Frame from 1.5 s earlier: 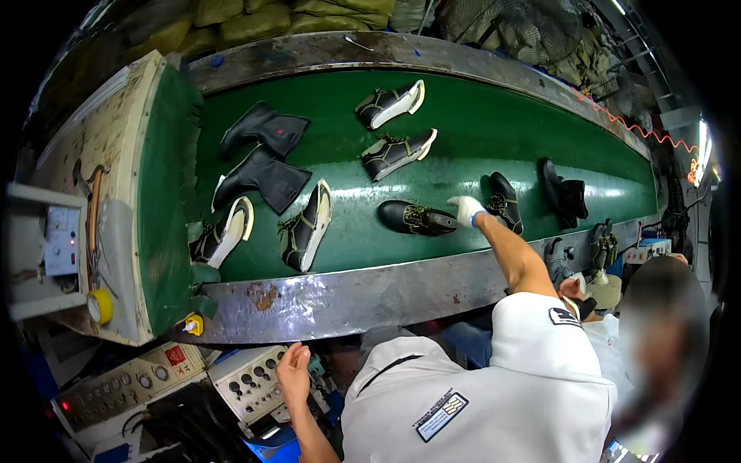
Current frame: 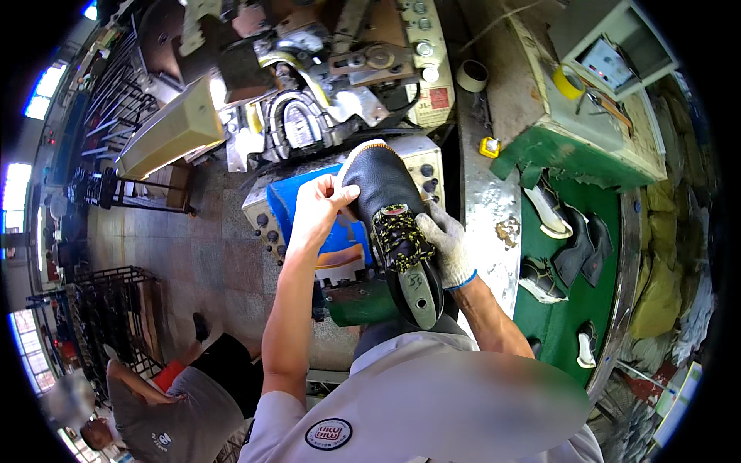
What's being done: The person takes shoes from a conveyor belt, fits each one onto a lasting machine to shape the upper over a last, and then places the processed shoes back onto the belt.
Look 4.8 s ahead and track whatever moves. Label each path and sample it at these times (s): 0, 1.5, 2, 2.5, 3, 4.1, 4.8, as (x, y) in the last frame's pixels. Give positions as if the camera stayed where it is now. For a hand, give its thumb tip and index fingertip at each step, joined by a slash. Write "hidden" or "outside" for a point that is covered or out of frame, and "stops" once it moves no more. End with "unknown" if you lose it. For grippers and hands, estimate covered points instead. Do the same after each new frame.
black safety shoe with yellow laces: (391, 229) (316, 172) (320, 172) (321, 175) (320, 175) (303, 169) (303, 170)
left hand: (358, 188)/(349, 194) (280, 174)/(306, 165) (282, 172)/(310, 162) (292, 178)/(307, 170) (285, 186)/(304, 186) (322, 192)/(297, 183) (322, 192)/(297, 183)
right hand: (419, 216)/(410, 195) (321, 154)/(320, 154) (327, 148)/(324, 156) (328, 153)/(322, 167) (338, 163)/(341, 156) (427, 253)/(426, 234) (435, 242)/(434, 225)

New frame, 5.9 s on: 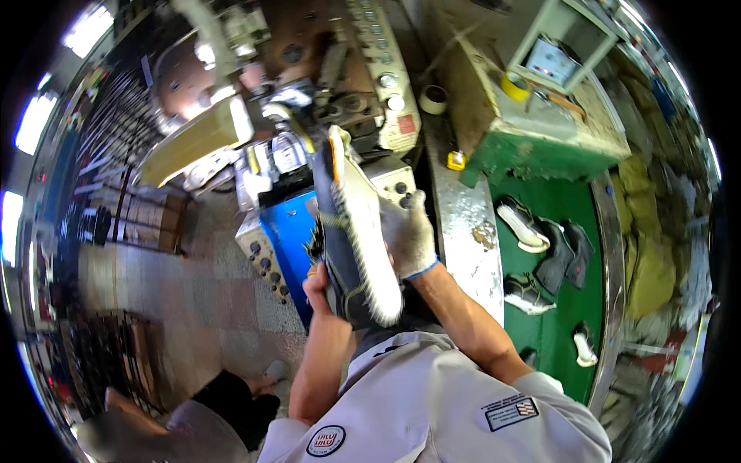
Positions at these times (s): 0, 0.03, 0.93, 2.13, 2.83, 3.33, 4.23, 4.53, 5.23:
black safety shoe with yellow laces: (357, 229) (365, 236) (460, 274) (469, 400) (489, 418) (480, 457) hidden hidden hidden
black safety shoe with yellow laces: (528, 294) (528, 294) (528, 294) (528, 294) (528, 294) (528, 294) (531, 283) (455, 243) (341, 227)
left hand: (320, 263)/(356, 243) (327, 272)/(375, 249) (463, 231)/(446, 219) (462, 294)/(461, 287) (434, 303)/(431, 298) (433, 306)/(429, 300) (477, 258)/(475, 252) (448, 178)/(447, 178) (271, 163)/(287, 171)
right hand: (420, 192)/(367, 192) (425, 189)/(362, 188) (473, 251)/(470, 219) (484, 420)/(486, 413) (494, 446)/(504, 435) (479, 350)/(473, 349) (539, 305)/(519, 280) (477, 243)/(462, 233) (366, 220)/(347, 216)

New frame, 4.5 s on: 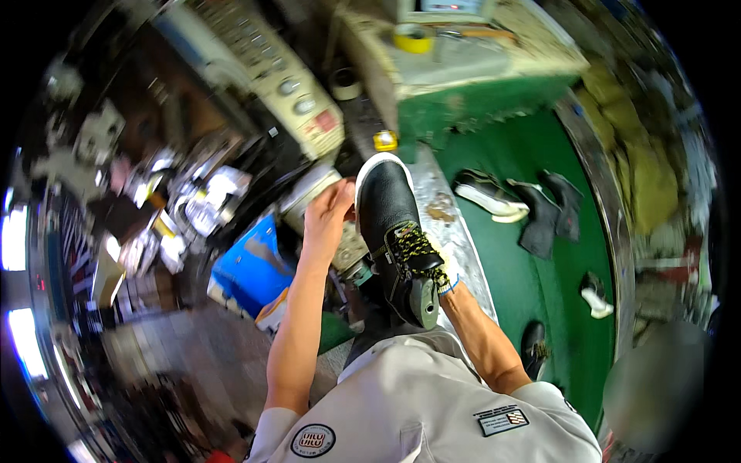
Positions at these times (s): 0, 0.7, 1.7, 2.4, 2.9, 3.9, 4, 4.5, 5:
black safety shoe with yellow laces: (398, 241) (278, 266) (230, 247) (233, 241) (234, 245) (238, 241) (236, 240) (232, 245) (226, 247)
left hand: (351, 188)/(356, 183) (196, 231)/(213, 230) (206, 256)/(213, 248) (211, 255)/(229, 240) (206, 256)/(228, 245) (199, 219)/(183, 214) (196, 219)/(180, 214) (198, 244)/(197, 237) (203, 256)/(223, 241)
right hand: (422, 235)/(402, 229) (295, 252)/(280, 252) (231, 228)/(231, 225) (225, 223)/(227, 216) (226, 225)/(229, 218) (232, 222)/(235, 216) (230, 223)/(232, 216) (228, 228)/(234, 218) (225, 230)/(235, 209)

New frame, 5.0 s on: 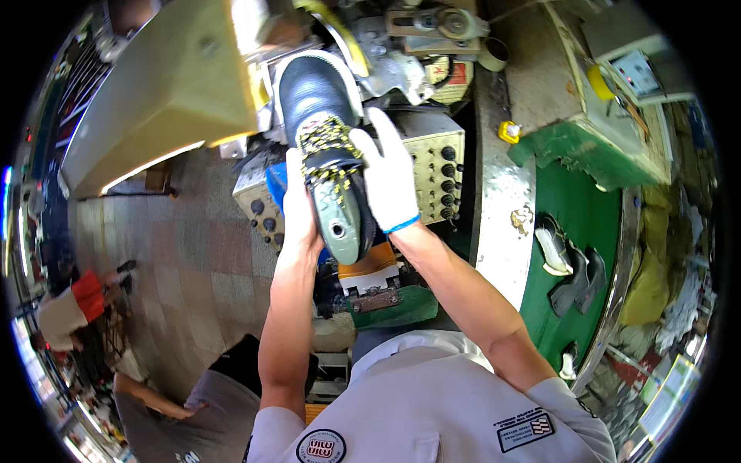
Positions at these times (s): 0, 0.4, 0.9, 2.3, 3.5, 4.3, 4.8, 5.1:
black safety shoe with yellow laces: (328, 156) (326, 150) (329, 151) (333, 157) (297, 150) (324, 150) (338, 184) (440, 274)
left hand: (288, 154)/(327, 145) (289, 150)/(326, 145) (294, 149)/(332, 145) (372, 191)/(313, 162) (324, 171)/(284, 153) (360, 185)/(313, 162) (351, 213)/(338, 187) (370, 292)/(426, 257)
right hand: (356, 136)/(373, 113) (355, 127)/(361, 105) (361, 140)/(347, 130) (430, 198)/(432, 178) (490, 262)/(485, 241) (475, 252)/(469, 237) (476, 245)/(466, 227) (529, 242)/(461, 198)

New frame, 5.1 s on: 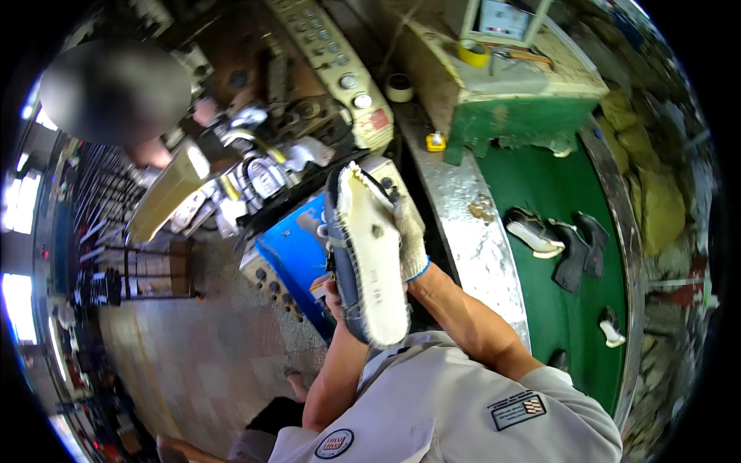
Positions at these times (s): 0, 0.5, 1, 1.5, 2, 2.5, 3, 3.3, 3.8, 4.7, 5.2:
black safety shoe with yellow laces: (367, 255) (476, 277) (545, 317) (544, 345) (557, 336) (550, 325) (552, 321) (547, 319) (553, 343) (565, 327) (565, 327)
black safety shoe on size 39 last: (610, 326) (610, 326) (610, 326) (610, 326) (610, 326) (610, 326) (610, 326) (610, 326) (610, 326) (612, 324) (561, 264)
left hand: (323, 285)/(364, 253) (465, 215)/(475, 226) (573, 257)/(563, 282) (574, 318)/(559, 322) (580, 315)/(568, 314) (574, 305)/(567, 304) (567, 305)/(564, 299) (567, 304)/(566, 296) (512, 287)/(506, 280) (476, 285)/(470, 286) (570, 228)/(562, 224)
right hand: (407, 197)/(359, 197) (495, 273)/(484, 227) (555, 319)/(562, 281) (556, 344)/(566, 320) (570, 344)/(571, 311) (568, 313)/(566, 298) (569, 314)/(563, 299) (565, 309)/(561, 296) (574, 321)/(569, 339) (613, 321)/(609, 319) (568, 263)/(557, 253)

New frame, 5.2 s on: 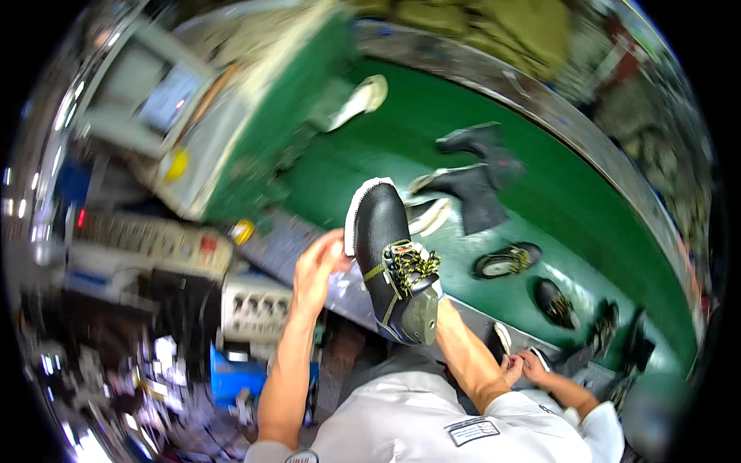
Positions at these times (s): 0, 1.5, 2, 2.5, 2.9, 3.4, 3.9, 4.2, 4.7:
black safety shoe on size 39 last: (391, 262) (188, 403) (193, 401) (192, 400) (193, 398) (195, 398) (193, 401) (199, 405) (184, 406)
left hand: (338, 247)/(342, 236) (193, 406)/(190, 401) (206, 405)/(206, 392) (204, 403)/(204, 393) (204, 402)/(206, 390) (205, 402)/(205, 393) (201, 404)/(201, 393) (201, 417)/(204, 404) (203, 399)/(188, 410)
right hand: (397, 255)/(382, 249) (184, 385)/(185, 382) (186, 389)/(190, 388) (187, 385)/(192, 387) (188, 383)/(196, 386) (193, 385)/(200, 385) (188, 386)/(198, 390) (204, 376)/(210, 371) (250, 378)/(251, 366)

